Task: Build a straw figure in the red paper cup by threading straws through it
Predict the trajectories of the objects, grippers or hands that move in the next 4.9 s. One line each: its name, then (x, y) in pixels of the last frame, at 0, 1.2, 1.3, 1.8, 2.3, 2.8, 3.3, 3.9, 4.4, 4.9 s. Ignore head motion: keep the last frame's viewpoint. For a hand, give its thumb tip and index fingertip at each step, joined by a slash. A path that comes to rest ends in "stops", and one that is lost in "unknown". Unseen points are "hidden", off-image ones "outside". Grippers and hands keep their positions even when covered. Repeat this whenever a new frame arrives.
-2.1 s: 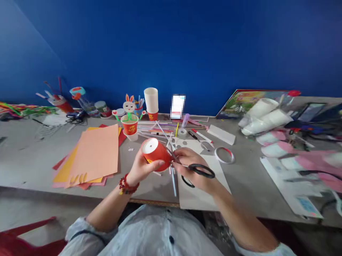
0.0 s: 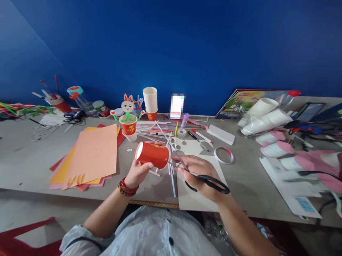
red paper cup: (152, 155) (155, 169) (161, 173) (165, 174) (167, 175) (169, 177) (169, 163) (168, 160) (169, 165) (166, 163)
black-handled scissors: (193, 176) (193, 163) (189, 165) (191, 165) (193, 163) (192, 164) (195, 174) (194, 175) (194, 172) (197, 176)
left hand: (153, 162)/(155, 146) (162, 182)/(159, 162) (162, 184)/(164, 168) (154, 157)/(158, 156) unknown
right hand: (180, 169)/(177, 177) (185, 154)/(177, 163) (182, 155)/(177, 168) (186, 157)/(184, 169) (189, 158)/(183, 170) (187, 157)/(183, 168) (187, 167)/(180, 174) (187, 168)/(179, 174) (186, 163)/(182, 173) (188, 167)/(180, 174)

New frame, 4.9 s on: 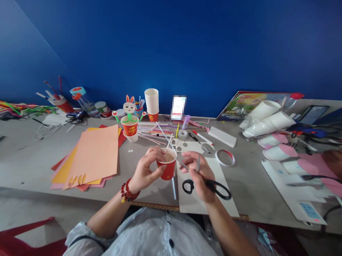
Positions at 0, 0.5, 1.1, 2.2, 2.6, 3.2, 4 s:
red paper cup: (167, 164) (166, 161) (164, 161) (160, 162) (159, 156) (158, 155) (161, 160)
black-handled scissors: (198, 178) (191, 190) (192, 191) (186, 187) (188, 178) (187, 180) (190, 177)
left hand: (166, 165)/(165, 166) (166, 167)/(166, 167) (164, 165)/(164, 166) (162, 165)/(164, 166) (161, 164)/(168, 162) (161, 162)/(165, 164) (161, 163)/(167, 159)
right hand: (189, 169)/(182, 176) (181, 181)/(175, 183) (180, 179)/(175, 182) (175, 176)/(170, 181) (180, 168)/(174, 178) (176, 170)/(168, 171) (178, 169)/(175, 176)

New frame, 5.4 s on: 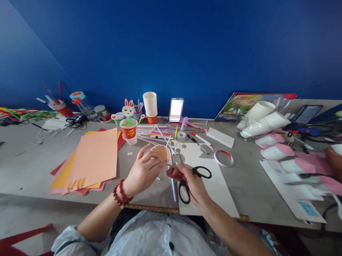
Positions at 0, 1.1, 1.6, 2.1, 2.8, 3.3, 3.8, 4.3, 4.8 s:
red paper cup: (160, 158) (158, 156) (170, 146) (167, 145) (159, 145) (156, 152) (158, 162) (156, 173) (157, 169)
black-handled scissors: (187, 176) (183, 175) (181, 178) (181, 173) (181, 174) (186, 176) (186, 173) (188, 178) (186, 172)
left hand: (160, 166)/(170, 162) (159, 165)/(170, 157) (157, 161)/(158, 156) (161, 160)/(160, 159) (163, 163)/(162, 159) (147, 156)/(147, 143) (158, 171)/(152, 152) (161, 169)/(165, 154) (161, 168)/(159, 146)
right hand: (177, 164)/(174, 175) (175, 161)/(170, 172) (172, 167)/(166, 169) (172, 164)/(166, 168) (172, 164)/(165, 170) (173, 166)/(173, 175) (176, 163)/(171, 171) (174, 174)/(174, 176) (171, 166)/(174, 176)

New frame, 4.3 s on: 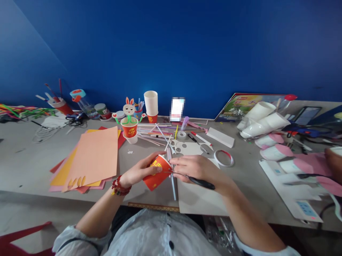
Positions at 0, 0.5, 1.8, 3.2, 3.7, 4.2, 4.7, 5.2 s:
red paper cup: (157, 172) (158, 168) (158, 168) (150, 160) (139, 155) (151, 161) (157, 165) (167, 181)
black-handled scissors: (189, 177) (185, 168) hidden (214, 167) (206, 163) stops
bundle of striped straws: (173, 179) (173, 179) (173, 179) (173, 179) (173, 179) (176, 171) (185, 156) (221, 147)
left hand: (162, 168)/(166, 153) (162, 167)/(160, 146) (160, 162)/(158, 149) (146, 165)/(149, 147) (133, 156)/(143, 147) (146, 161)/(155, 153) (153, 167)/(162, 158) (157, 199)/(169, 167)
right hand: (175, 173)/(175, 175) (172, 165)/(175, 175) (180, 162)/(176, 173) (210, 163)/(212, 166) (208, 162)/(205, 157) (170, 165)/(174, 165) (182, 157)/(186, 158) (208, 160)/(211, 159)

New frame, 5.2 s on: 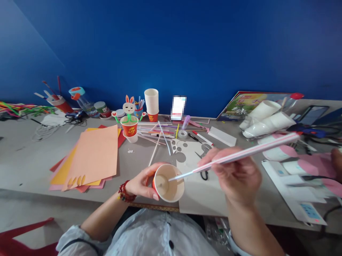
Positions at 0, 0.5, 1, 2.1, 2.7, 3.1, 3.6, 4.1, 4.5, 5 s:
red paper cup: (167, 183) (167, 191) (168, 190) (166, 185) (166, 185) (167, 185) (166, 176) (166, 175) (165, 172) (164, 169)
bundle of striped straws: hidden hidden hidden hidden hidden (191, 181) (179, 174) (172, 182) (165, 174) (158, 168)
left hand: (157, 201)/(170, 168) (154, 212)/(171, 174) (155, 209)/(172, 172) (156, 206)/(169, 167) (157, 207)/(168, 167) (161, 210)/(170, 167) (158, 194)/(169, 162) (159, 189)/(169, 161) (158, 182)/(167, 157) (157, 179)/(165, 155)
right hand: (211, 163)/(214, 162) (182, 185)/(178, 183) (182, 180)/(179, 178) (175, 196)/(173, 191) (175, 183)/(173, 183) (172, 178)/(173, 179) (172, 173)/(172, 173) (180, 165)/(178, 168) (181, 162)/(177, 171) (175, 161)/(166, 164)

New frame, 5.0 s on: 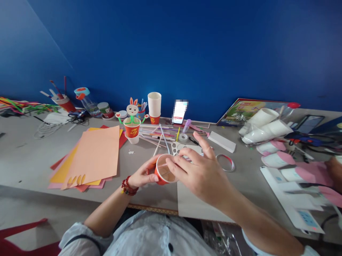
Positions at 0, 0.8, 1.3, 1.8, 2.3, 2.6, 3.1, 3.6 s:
bundle of striped straws: (168, 164) (166, 168) (177, 161) (189, 154) (176, 151) (171, 150) (176, 154) (173, 151)
left hand: (159, 179)/(167, 156) (158, 180)/(166, 157) (158, 176)/(165, 156) (158, 174)/(164, 154) stops
right hand: (178, 163)/(169, 166) (173, 163)/(170, 168) (171, 162)/(173, 172) (171, 162)/(175, 172) (164, 164)/(170, 169) (163, 167)/(164, 169) (166, 167)/(166, 170) (169, 166)/(169, 173)

